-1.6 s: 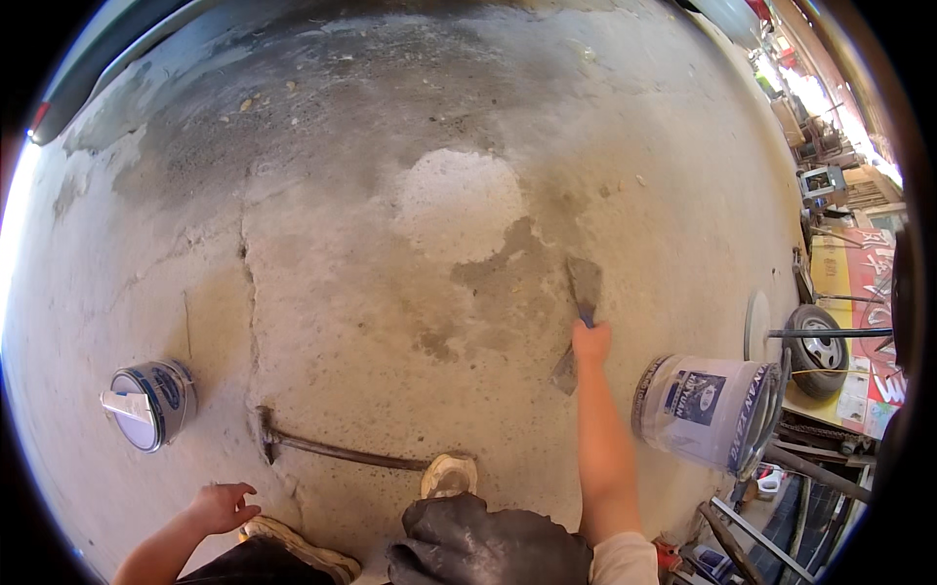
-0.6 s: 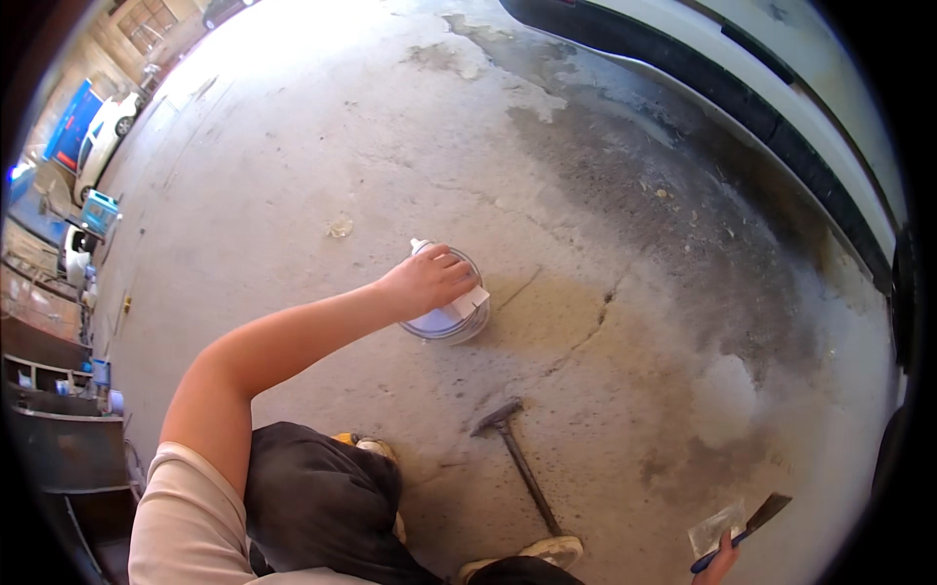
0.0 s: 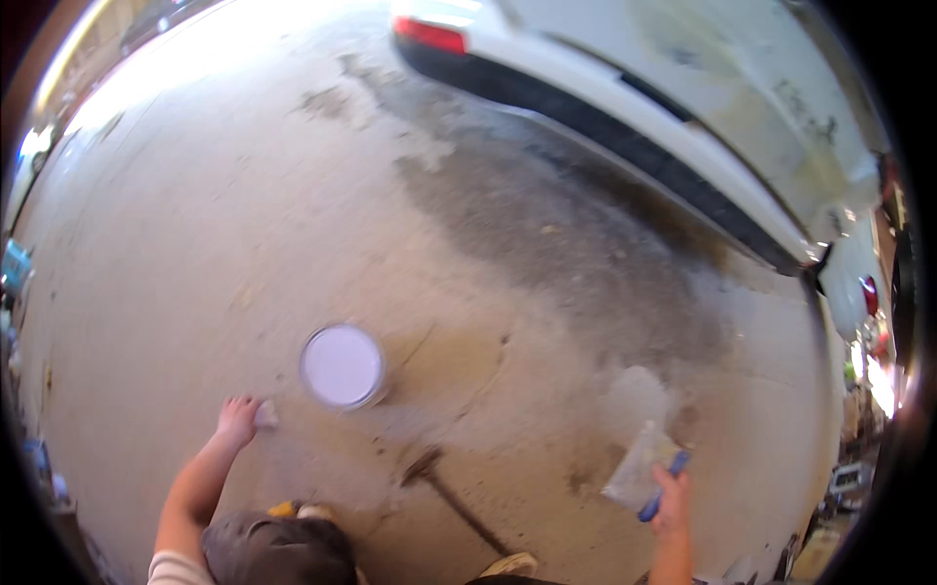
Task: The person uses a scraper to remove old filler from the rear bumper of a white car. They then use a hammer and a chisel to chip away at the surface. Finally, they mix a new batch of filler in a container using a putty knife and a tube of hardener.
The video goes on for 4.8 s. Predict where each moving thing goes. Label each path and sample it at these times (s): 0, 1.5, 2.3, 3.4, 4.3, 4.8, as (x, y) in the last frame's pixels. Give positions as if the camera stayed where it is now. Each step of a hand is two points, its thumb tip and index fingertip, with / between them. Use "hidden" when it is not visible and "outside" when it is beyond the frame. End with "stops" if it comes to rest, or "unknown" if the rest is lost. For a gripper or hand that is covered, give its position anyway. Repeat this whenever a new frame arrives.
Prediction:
blue-handled putty knife: (669, 480) hidden hidden hidden outside (471, 445)
flat metal scraper plate: (638, 468) hidden hidden hidden outside (428, 512)
white hardener tube: (263, 415) hidden hidden (244, 411) stops

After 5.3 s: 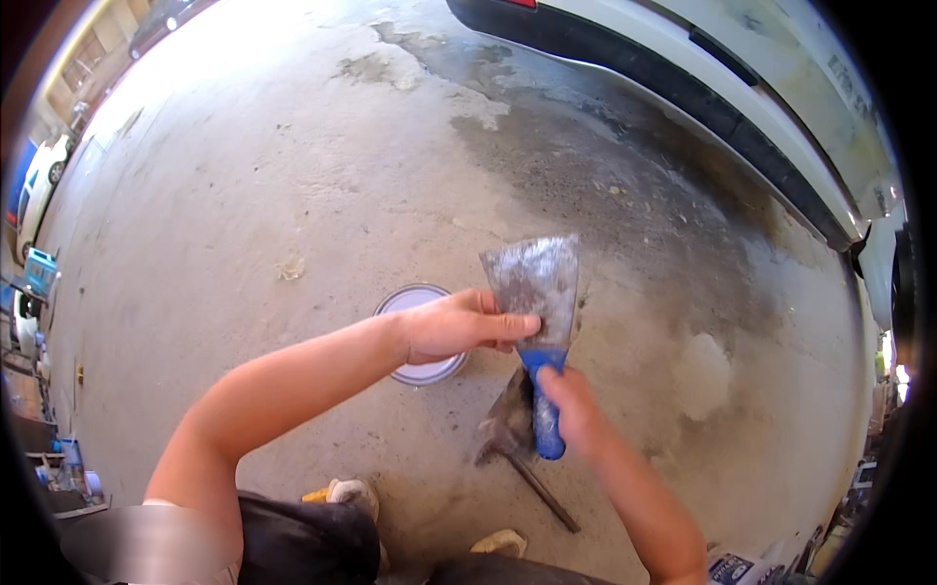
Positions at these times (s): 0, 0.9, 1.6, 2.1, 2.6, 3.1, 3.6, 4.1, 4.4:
blue-handled putty knife: (540, 336) (344, 329) (533, 386) (547, 372) (543, 371) (542, 372) (579, 381) (458, 371) (334, 303)
flat metal scraper plate: (512, 409) (552, 432) (564, 454) (573, 469) (582, 481) (586, 487) (615, 486) (545, 515) (539, 511)
round can lid: (420, 335) (420, 335) (420, 335) (420, 335) (422, 336) (433, 343) (354, 326) stops
left hand: (530, 318)/(528, 331) (352, 310)/(365, 314) (452, 392)/(455, 392) (454, 381)/(458, 297) (447, 381)/(458, 297) (449, 383)/(459, 293) (310, 293)/(354, 303) (417, 381)/(442, 376) (360, 315)/(373, 320)
right hand: (545, 370)/(520, 387) (535, 402)/(526, 384) (525, 433)/(525, 417) (545, 430)/(543, 419) (564, 421)/(560, 427) (569, 419)/(565, 420) (606, 420)/(602, 431) (517, 433)/(488, 443) (518, 488)/(514, 491)

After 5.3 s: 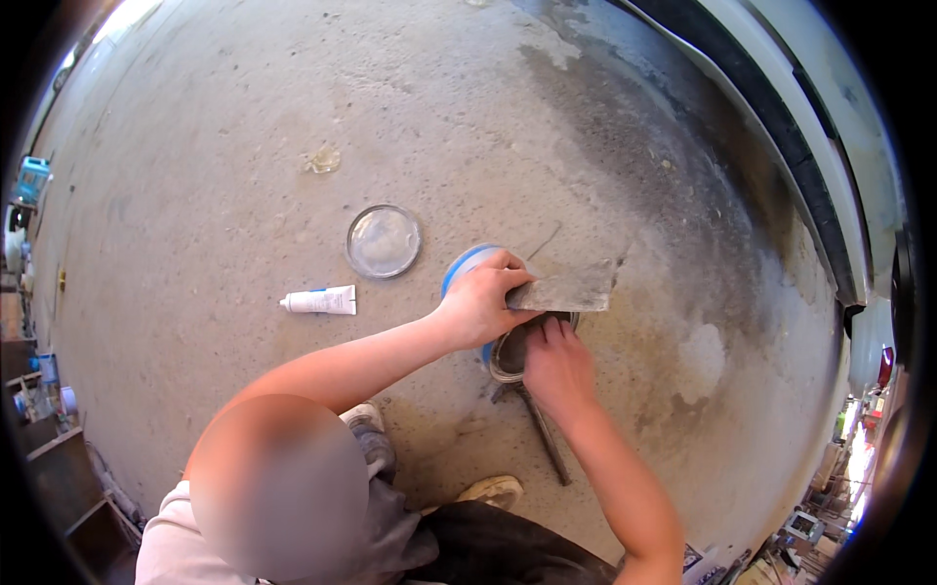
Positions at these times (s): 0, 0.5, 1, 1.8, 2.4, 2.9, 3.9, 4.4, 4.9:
blue-handled putty knife: (539, 295) (544, 324) (540, 322) (525, 322) (482, 270) (429, 223) (601, 369) (548, 350) (532, 332)
flat metal scraper plate: hidden hidden hidden hidden (525, 322) (545, 316) (828, 442) (703, 349) (686, 317)
metal can of filler: (501, 304) (505, 297) (526, 284) (554, 287) (554, 318) (518, 326) stops
left hand: (533, 315)/(530, 286) (525, 329)/(546, 297) (522, 319)/(545, 289) (514, 324)/(534, 294) (479, 277)/(487, 254) (433, 237)/(441, 224) (563, 384)/(556, 422) (517, 373)/(525, 398) (502, 355)/(525, 361)
right hand: (534, 349)/(536, 338) (513, 314)/(516, 305) (503, 323)/(506, 300) (512, 304)/(511, 292) (524, 329)/(520, 321) (562, 323)/(557, 313) (797, 427)/(831, 391) (716, 394)/(729, 344) (720, 374)/(716, 317)

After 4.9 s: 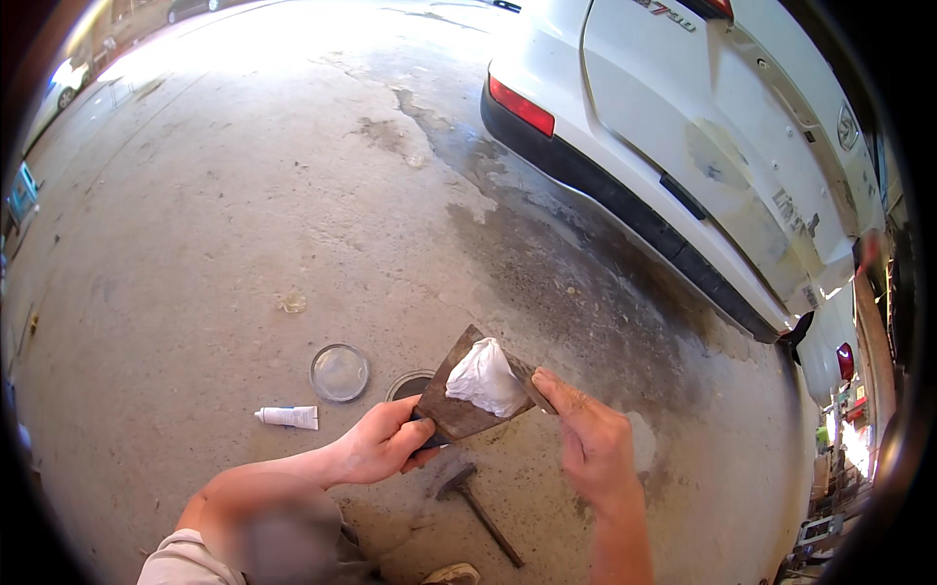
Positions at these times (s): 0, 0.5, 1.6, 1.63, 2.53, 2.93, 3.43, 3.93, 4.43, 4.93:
blue-handled putty knife: (444, 411) (453, 447) (436, 416) (439, 419) (456, 433) (453, 419) (429, 379) (452, 435) (447, 440) (444, 437)
flat metal scraper plate: (530, 385) (555, 388) (565, 392) (568, 388) (484, 392) (524, 430) (600, 372) (533, 399) (504, 403) (508, 406)
left hand: (426, 424)/(442, 430) (427, 453)/(436, 474) (421, 429)/(435, 443) (422, 430)/(435, 444) (467, 451)/(434, 432) (429, 436)/(465, 432) (422, 401)/(434, 405) (436, 443)/(446, 467) (435, 445)/(441, 469) (428, 443)/(435, 465)
right hand: (571, 416)/(544, 379) (571, 374)/(554, 370) (571, 417)/(569, 397) (574, 415)/(574, 393) (514, 418)/(499, 410) (544, 415)/(528, 403) (634, 373)/(619, 358) (538, 418)/(528, 384) (516, 432)/(504, 391) (529, 437)/(514, 395)

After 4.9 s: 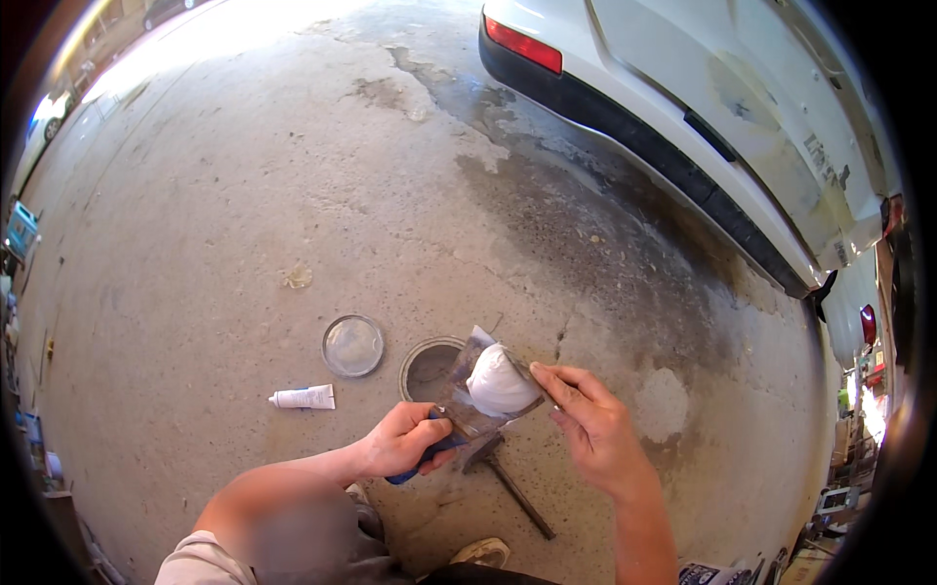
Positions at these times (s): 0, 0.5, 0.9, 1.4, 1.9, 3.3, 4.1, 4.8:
blue-handled putty knife: (463, 415) (481, 446) (456, 415) (445, 400) (458, 435) (442, 408) (457, 394) (426, 387)
flat metal scraper plate: (533, 380) (577, 388) (567, 368) (551, 382) (581, 399) (578, 334) (469, 453) (521, 417)
left hand: (445, 424)/(454, 447) (456, 447)/(466, 474) (427, 421)/(440, 447) (424, 415)/(424, 438) (434, 441)/(448, 461) (429, 418)/(436, 435) (427, 413)/(472, 399) (391, 402)/(438, 399)
right hand: (558, 414)/(539, 369) (587, 364)/(556, 379) (586, 363)/(576, 353) (575, 402)/(564, 376) (583, 376)/(569, 348) (610, 356)/(602, 347) (504, 392)/(485, 382) (548, 383)/(534, 373)

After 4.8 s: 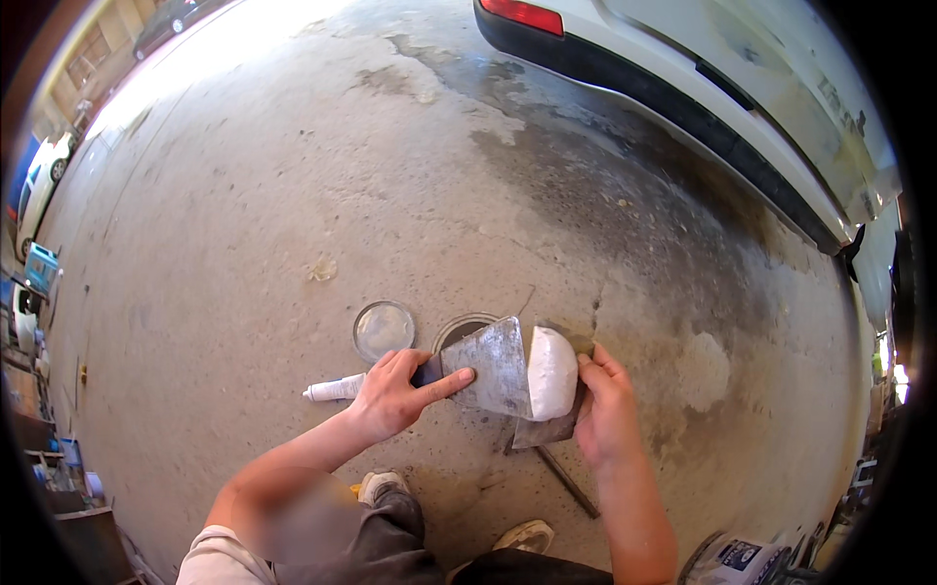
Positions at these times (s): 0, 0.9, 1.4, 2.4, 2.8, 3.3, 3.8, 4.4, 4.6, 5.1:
blue-handled putty knife: (457, 367) (453, 399) (441, 364) (435, 342) (466, 391) (456, 399) (482, 398) (450, 336) (488, 407) (469, 406)
flat metal scraper plate: (556, 392) (525, 370) (493, 368) (553, 389) (568, 326) (546, 372) (542, 359) (620, 348) (612, 336) (546, 372)
left hand: (423, 386)/(470, 378) (438, 411)/(456, 427) (438, 393)/(447, 395) (449, 371)/(440, 348) (448, 409)/(472, 418) (440, 420)/(466, 424) (466, 406)/(497, 414) (442, 371)/(457, 356) (462, 419)/(488, 437) (452, 419)/(474, 438)
right hand: (583, 354)/(568, 343) (545, 388)/(522, 363) (489, 401)/(471, 376) (549, 418)/(534, 398) (589, 348)/(586, 316) (563, 390)/(539, 371) (559, 375)/(537, 361) (673, 331)/(664, 314) (638, 354)/(629, 306) (570, 390)/(547, 359)

